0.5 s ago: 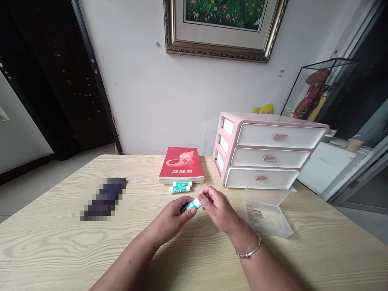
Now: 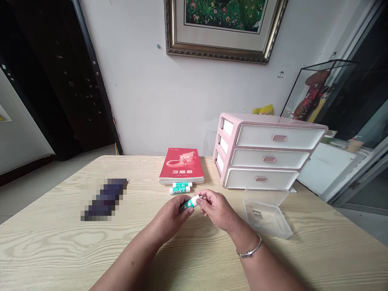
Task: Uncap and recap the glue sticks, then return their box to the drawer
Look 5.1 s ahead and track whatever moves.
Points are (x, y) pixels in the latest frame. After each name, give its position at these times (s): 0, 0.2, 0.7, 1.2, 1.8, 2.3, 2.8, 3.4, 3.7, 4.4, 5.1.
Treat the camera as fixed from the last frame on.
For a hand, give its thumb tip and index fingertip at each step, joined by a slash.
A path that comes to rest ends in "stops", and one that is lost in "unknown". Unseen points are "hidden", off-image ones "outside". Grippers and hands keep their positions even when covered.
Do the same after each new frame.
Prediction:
green and white glue stick: (189, 204) (189, 204) (190, 206) (178, 207) (171, 209) (191, 206) (225, 192) (255, 216) (255, 213) (259, 213) (259, 213)
white glue stick cap: (196, 200) (197, 200) (198, 203) (184, 196) (173, 199) (194, 201) (232, 187) (247, 213) (247, 210) stops
left hand: (194, 207)/(194, 207) (193, 208)/(194, 204) (192, 211)/(195, 201) (180, 190)/(183, 210) (175, 192)/(173, 207) (190, 195)/(194, 208) (179, 191)/(186, 185) (185, 193)/(191, 201) (190, 197)/(192, 207) (176, 197)/(179, 189) (181, 200)/(181, 193)
right hand: (196, 199)/(194, 197) (196, 196)/(196, 199) (197, 194)/(203, 207) (205, 188)/(203, 201) (203, 190)/(202, 203) (187, 209)/(186, 200) (225, 193)/(223, 189) (256, 220)/(249, 216) (256, 216)/(249, 211) (207, 210)/(204, 206) (199, 207)/(199, 203)

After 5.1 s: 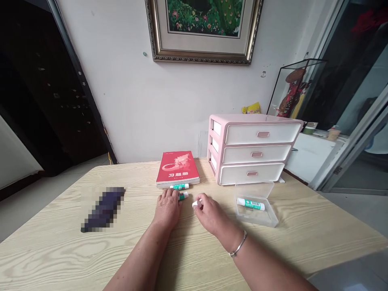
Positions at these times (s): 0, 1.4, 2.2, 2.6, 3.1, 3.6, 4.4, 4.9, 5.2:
green and white glue stick: (180, 197) (190, 204) (193, 208) (189, 207) (192, 206) (190, 203) (170, 210) (183, 209) (195, 208)
white glue stick cap: (196, 204) (197, 199) (200, 206) (196, 202) (199, 203) (195, 199) (172, 201) (186, 200) (195, 198)
left hand: (179, 201)/(179, 194) (193, 206)/(194, 211) (196, 213)/(197, 215) (192, 209)/(191, 218) (192, 211)/(194, 207) (192, 207)/(192, 208) (173, 195)/(174, 211) (182, 195)/(188, 211) (189, 200)/(201, 206)
right hand: (196, 205)/(196, 201) (200, 201)/(196, 194) (199, 200)/(204, 207) (198, 204)/(194, 198) (197, 199)/(196, 207) (206, 191)/(199, 200) (206, 191)/(201, 199) (195, 205)/(192, 199) (194, 208)/(192, 199)

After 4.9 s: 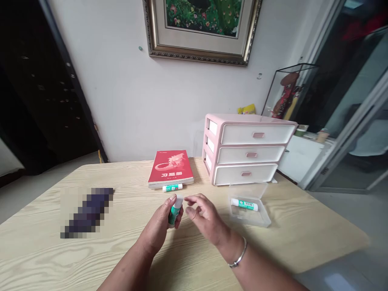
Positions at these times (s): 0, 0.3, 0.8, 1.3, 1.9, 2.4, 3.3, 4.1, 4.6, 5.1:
green and white glue stick: (175, 212) (187, 211) (243, 202) (244, 210) (248, 212) stops
green and white glue stick: (173, 188) (173, 188) (173, 188) (173, 188) (173, 188) (174, 191) (177, 199) (179, 207) (176, 210) (180, 209)
white glue stick cap: (179, 201) (188, 200) (236, 200) (237, 207) stops
white glue stick cap: (197, 197) (197, 197) (197, 197) (197, 197) (196, 197) (195, 198) (192, 190) (191, 194) (187, 198) (189, 204)
left hand: (175, 197)/(180, 213) (182, 202)/(194, 207) (169, 192)/(179, 194) (171, 193)/(178, 197) (167, 200)/(171, 188) (172, 197)/(174, 190) (180, 201)/(182, 204) (182, 205)/(183, 212) (180, 208)/(180, 213) (184, 210)/(183, 216)
right hand: (189, 206)/(185, 201) (187, 210)/(185, 200) (244, 205)/(239, 200) (246, 211)/(241, 206) (196, 201)/(196, 194) (195, 200)/(192, 193) (194, 190)/(191, 183) (192, 194)/(188, 186) (189, 200)/(185, 190) (187, 199)/(187, 201)

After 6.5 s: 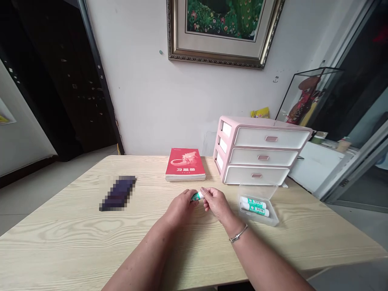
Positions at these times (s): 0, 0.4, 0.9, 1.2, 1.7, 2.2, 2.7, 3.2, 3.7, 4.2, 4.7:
green and white glue stick: (253, 202) (253, 202) (253, 202) (253, 202) (253, 202) (253, 202) (253, 202) (253, 202) (253, 202) (231, 219) (230, 218)
green and white glue stick: (255, 209) (255, 209) (255, 209) (255, 209) (255, 209) (255, 209) (255, 209) (255, 209) (255, 209) (228, 226) (228, 225)
green and white glue stick: (195, 197) (197, 199) (198, 200) (193, 207) (194, 206) (208, 205) (264, 202) (271, 218) (271, 218) (240, 239) (240, 240)
white glue stick cap: (201, 194) (203, 196) (204, 195) (199, 198) (196, 202) (208, 198) (257, 199) (262, 216) (262, 216) hidden hidden
clear plastic box with lid: (258, 208) (258, 208) (258, 208) (258, 208) (258, 208) (258, 208) (258, 208) (258, 208) (249, 212) (228, 227) (227, 226)
left hand: (197, 201)/(199, 198) (198, 201)/(200, 198) (201, 201)/(200, 200) (196, 192)/(196, 206) (194, 195)/(193, 205) (196, 192)/(203, 204) (204, 197)/(206, 199) (205, 202)/(204, 208) (204, 203)/(201, 200) (215, 249)/(220, 224) (214, 239)/(220, 227)
right hand: (201, 187)/(201, 193) (201, 188)/(201, 194) (204, 190)/(200, 187) (192, 204)/(191, 198) (189, 209)/(190, 198) (197, 209)/(196, 201) (254, 208)/(252, 207) (262, 198)/(255, 192) (258, 192)/(251, 190) (246, 244)/(233, 226) (243, 241)/(233, 227)

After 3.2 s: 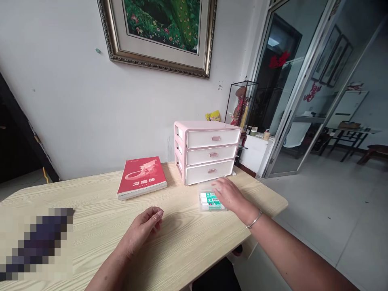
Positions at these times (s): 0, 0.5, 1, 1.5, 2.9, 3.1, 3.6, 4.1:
green and white glue stick: (210, 196) (210, 196) (186, 220) (186, 218) (190, 211) (190, 198) hidden hidden
green and white glue stick: (211, 200) (211, 200) (187, 227) (187, 227) (192, 218) (193, 203) hidden hidden
green and white glue stick: (212, 205) (212, 205) (188, 238) (190, 238) (201, 223) (203, 207) hidden hidden
clear plastic box with lid: (213, 200) (206, 206) (187, 228) (186, 228) (190, 218) (191, 204) (211, 168) (218, 178)
white drawer with pink handle: (212, 171) (212, 171) (212, 171) (212, 171) (210, 172) (212, 173) (222, 189) (224, 190)
left hand: (162, 212)/(163, 218) (161, 213)/(160, 210) (176, 255)/(179, 228) (175, 245)/(180, 231) (176, 236)/(189, 206) (180, 219)/(185, 193) (208, 178)/(203, 162) (213, 177)/(210, 175)
right hand: (214, 190)/(210, 186) (211, 186)/(206, 185) (203, 237)/(191, 225) (201, 236)/(191, 225) (211, 165)/(209, 172) (212, 167)/(211, 173) (224, 185)/(222, 189) (224, 187)/(221, 190)

